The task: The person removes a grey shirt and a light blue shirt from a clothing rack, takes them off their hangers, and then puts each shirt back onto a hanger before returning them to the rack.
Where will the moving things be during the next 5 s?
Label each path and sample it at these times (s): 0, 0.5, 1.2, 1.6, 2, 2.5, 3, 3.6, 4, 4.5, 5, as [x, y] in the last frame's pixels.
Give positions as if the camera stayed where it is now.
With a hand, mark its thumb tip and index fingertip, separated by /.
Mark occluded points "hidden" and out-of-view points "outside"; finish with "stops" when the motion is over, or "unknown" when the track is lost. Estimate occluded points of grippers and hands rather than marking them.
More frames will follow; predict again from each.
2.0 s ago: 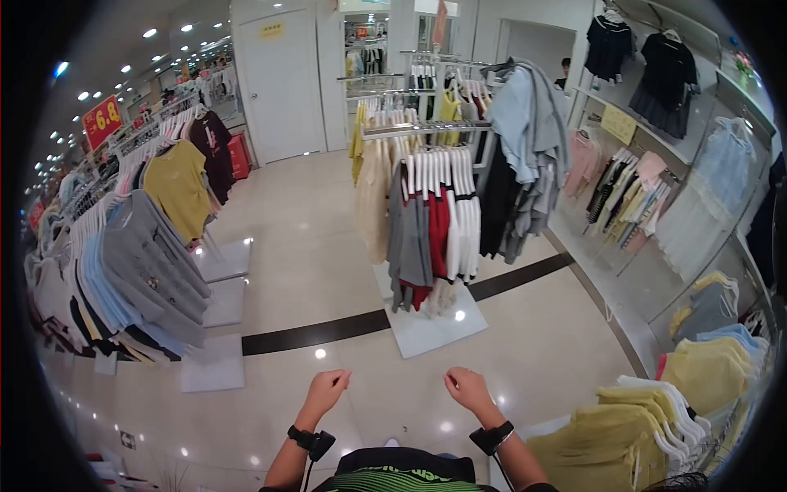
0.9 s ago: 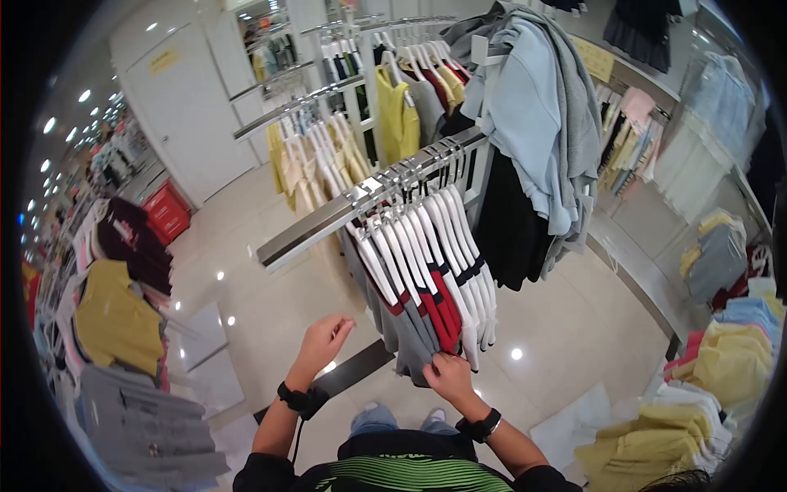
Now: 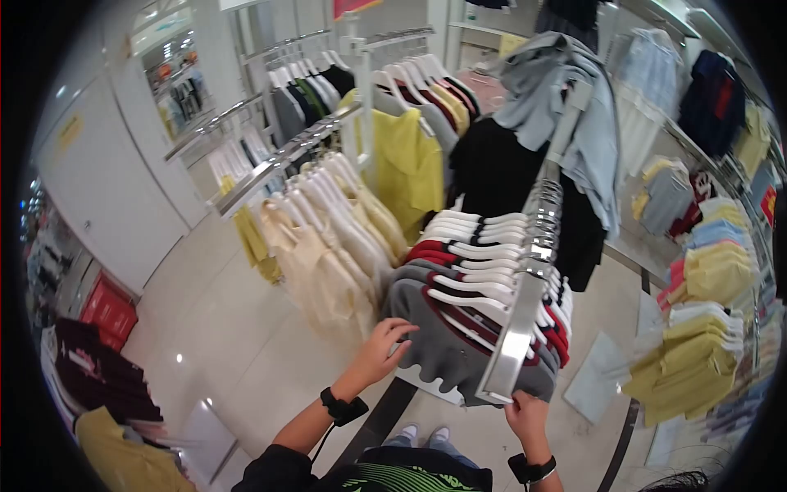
grey shirt: [578, 59] [578, 59] [578, 59] [578, 59] [578, 59] [578, 59] [604, 118] [589, 80] [636, 86] [632, 203] [636, 210]
left hand: [409, 345]/[416, 329] [454, 339]/[449, 287] [457, 324]/[456, 289] [461, 322]/[449, 289] [454, 437]/[450, 433] [500, 416]/[497, 411] [528, 372]/[523, 368] [588, 306]/[579, 308] [612, 264]/[601, 271] [638, 234]/[624, 218] [640, 229]/[635, 219]
right hand: [509, 395]/[515, 402] [546, 358]/[575, 338] [565, 361]/[576, 338] [579, 320]/[581, 308] [611, 301]/[610, 299] [636, 219]/[637, 207] [599, 88]/[589, 69] [604, 32]/[595, 31] [660, 60]/[653, 55] [638, 208]/[634, 201] [624, 156]/[618, 151]

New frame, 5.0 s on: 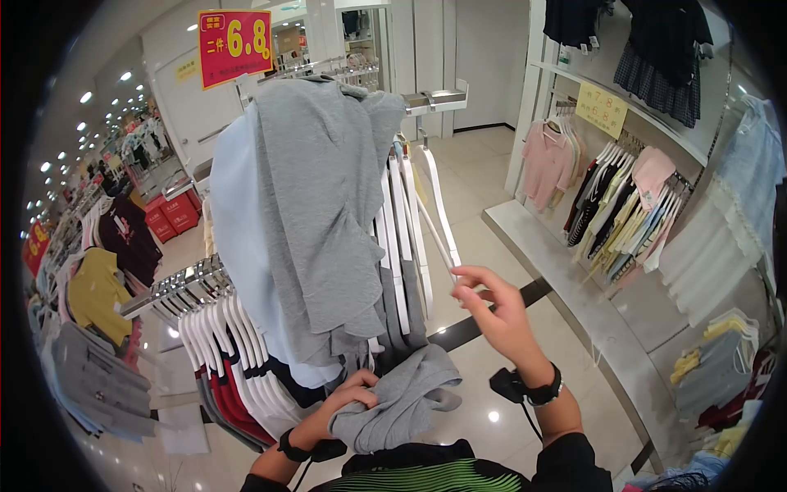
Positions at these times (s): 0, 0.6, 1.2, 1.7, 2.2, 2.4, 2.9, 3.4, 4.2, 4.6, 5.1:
grey shirt: [400, 400] [421, 394] [453, 377] [433, 398] [431, 398] [433, 391] [449, 402] [370, 434] [382, 423] [381, 421] [408, 421]
white hanger: [414, 221] [414, 221] [414, 221] [414, 221] [414, 221] [414, 221] [414, 221] [411, 209] [424, 248] [438, 326] [487, 360]
left hand: [377, 427]/[377, 408] [380, 411]/[385, 351] [392, 385]/[414, 360] [371, 374]/[380, 379] [374, 392]/[390, 374] [370, 382]/[381, 369] [350, 394]/[363, 382] [333, 420]/[346, 412] [336, 418]/[348, 412] [352, 409]/[365, 402] [389, 400]/[397, 398]
right hand: [457, 298]/[451, 281] [467, 369]/[454, 364] [470, 355]/[455, 362] [485, 361]/[483, 372] [479, 373]/[481, 371] [489, 369]/[488, 368] [522, 365]/[515, 369] [408, 239]/[413, 227] [405, 223]/[407, 242] [422, 297]/[423, 305] [482, 409]/[482, 406]

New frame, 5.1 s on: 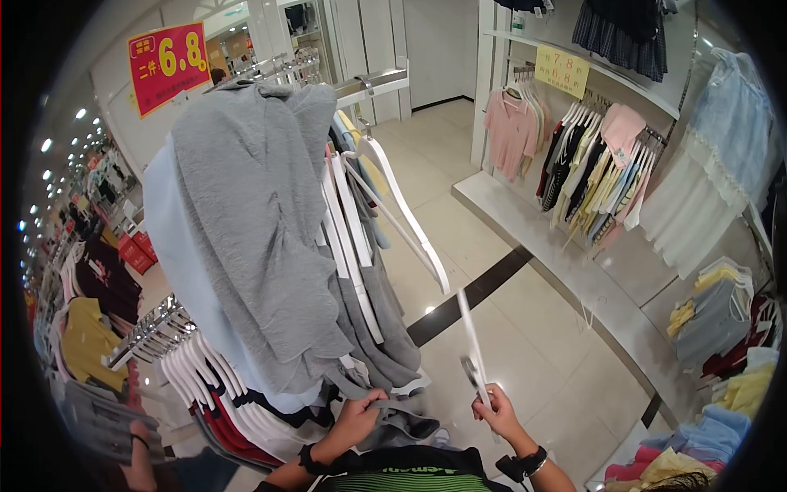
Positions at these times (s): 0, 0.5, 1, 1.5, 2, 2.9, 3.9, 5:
grey shirt: [403, 424] [424, 398] [417, 404] [430, 426] [403, 424] [413, 412] [414, 419] [434, 421]
white hanger: [473, 351] [494, 358] [503, 380] [495, 364] [490, 382] [518, 400] [516, 399] [494, 405]
left hand: [378, 409]/[385, 407] [398, 387]/[404, 382] [400, 382]/[403, 372] [423, 398]/[440, 391] [418, 406]/[411, 403] [396, 387]/[413, 370] [428, 388]/[434, 379] [460, 396]/[466, 391]
right hand: [477, 402]/[476, 399] [487, 378]/[504, 350] [506, 364]/[518, 338] [512, 331]/[533, 318] [519, 362]/[531, 344] [560, 402]/[557, 395] [541, 403]/[540, 389] [500, 410]/[500, 403]

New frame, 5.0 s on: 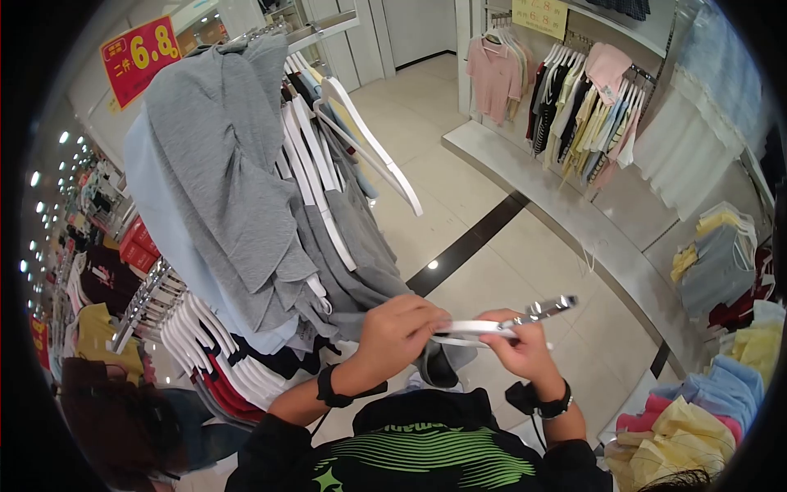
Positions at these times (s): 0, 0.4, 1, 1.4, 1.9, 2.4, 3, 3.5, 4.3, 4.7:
grey shirt: [412, 351] [387, 333] [488, 332] [455, 317] [458, 340] [469, 341] [479, 336] [469, 353] [458, 344] [455, 296]
white hanger: [473, 328] [496, 328] [566, 342] [554, 322] [519, 327] [514, 295] [503, 302] [495, 329] [430, 328] [431, 313]
left hand: [438, 322]/[443, 315] [472, 323]/[474, 318] [543, 324]/[547, 316] [512, 331]/[521, 299] [479, 333]/[477, 313] [471, 298]/[459, 281] [446, 312]/[438, 293] [449, 340]/[445, 320] [405, 356]/[400, 347] [420, 348]/[415, 343]
right hand: [484, 338]/[484, 329] [508, 336]/[508, 328] [573, 350]/[575, 345] [554, 329]/[548, 322] [520, 325]/[490, 335] [546, 386]/[539, 392] [585, 353]/[595, 353] [508, 335]/[522, 331] [506, 311]/[510, 302] [477, 306]/[483, 275]

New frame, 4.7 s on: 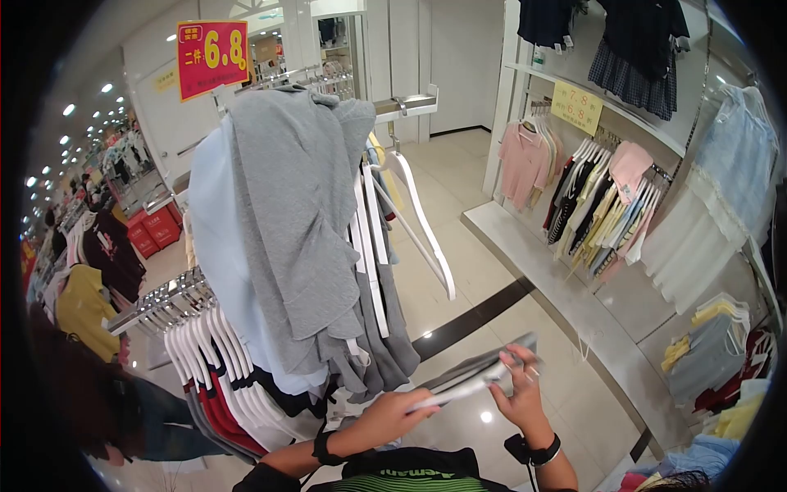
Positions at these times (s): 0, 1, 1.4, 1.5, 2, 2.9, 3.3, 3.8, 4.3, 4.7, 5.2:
grey shirt: [470, 371] [462, 335] [448, 320] [444, 315] [424, 291] [431, 297] stops
white hanger: [470, 385] [478, 217] [457, 210] [451, 208] [420, 199] [413, 185] stops
white hanger: [414, 215] [414, 215] [414, 215] [414, 215] [414, 215] [401, 207] [400, 198] [424, 272] [436, 379] [422, 351] [410, 367]
left hand: [436, 411]/[430, 406] [371, 443]/[376, 429] unknown
right hand: [489, 382]/[500, 357] [467, 195]/[472, 206] unknown

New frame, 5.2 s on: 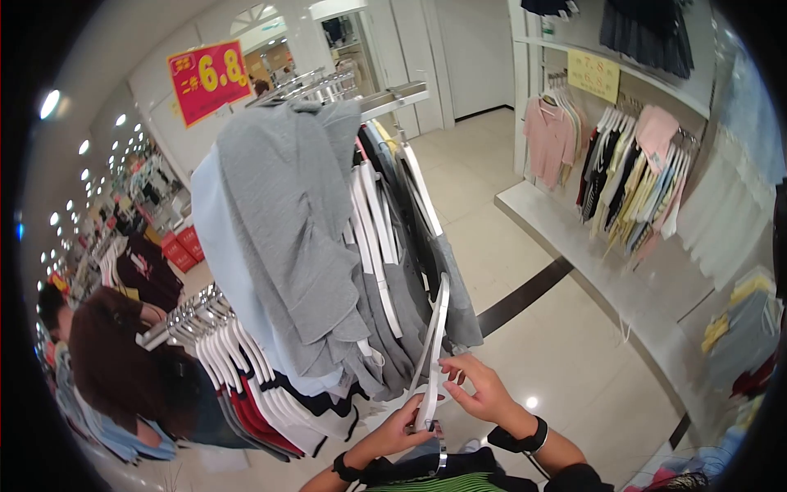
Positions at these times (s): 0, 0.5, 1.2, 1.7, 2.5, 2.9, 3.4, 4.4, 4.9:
grey shirt: [453, 289] [453, 289] [453, 289] [453, 289] [453, 289] [453, 289] [453, 289] [458, 251] [482, 265]
white hanger: [421, 187] [421, 187] [421, 187] [421, 187] [421, 187] [421, 187] [421, 187] [432, 144] [522, 183]
white hanger: [433, 363] [426, 370] [429, 326] [437, 227] [406, 233] [378, 188] [396, 197] [404, 231] [404, 231]
left hand: [433, 436]/[439, 401] [420, 433]/[423, 401] [436, 390]/[431, 337] [438, 357]/[418, 310] [408, 386]/[401, 356] [411, 387]/[407, 359] [416, 389]/[415, 363] [408, 397]/[417, 388] [442, 400]/[452, 380]
right hand: [449, 383]/[444, 362] [478, 333]/[482, 310] [455, 400]/[454, 376] [478, 309]/[470, 290] [441, 285]/[433, 282] [403, 226]/[400, 215] [426, 263]/[424, 244] [438, 177]/[450, 190] [517, 227]/[516, 244]

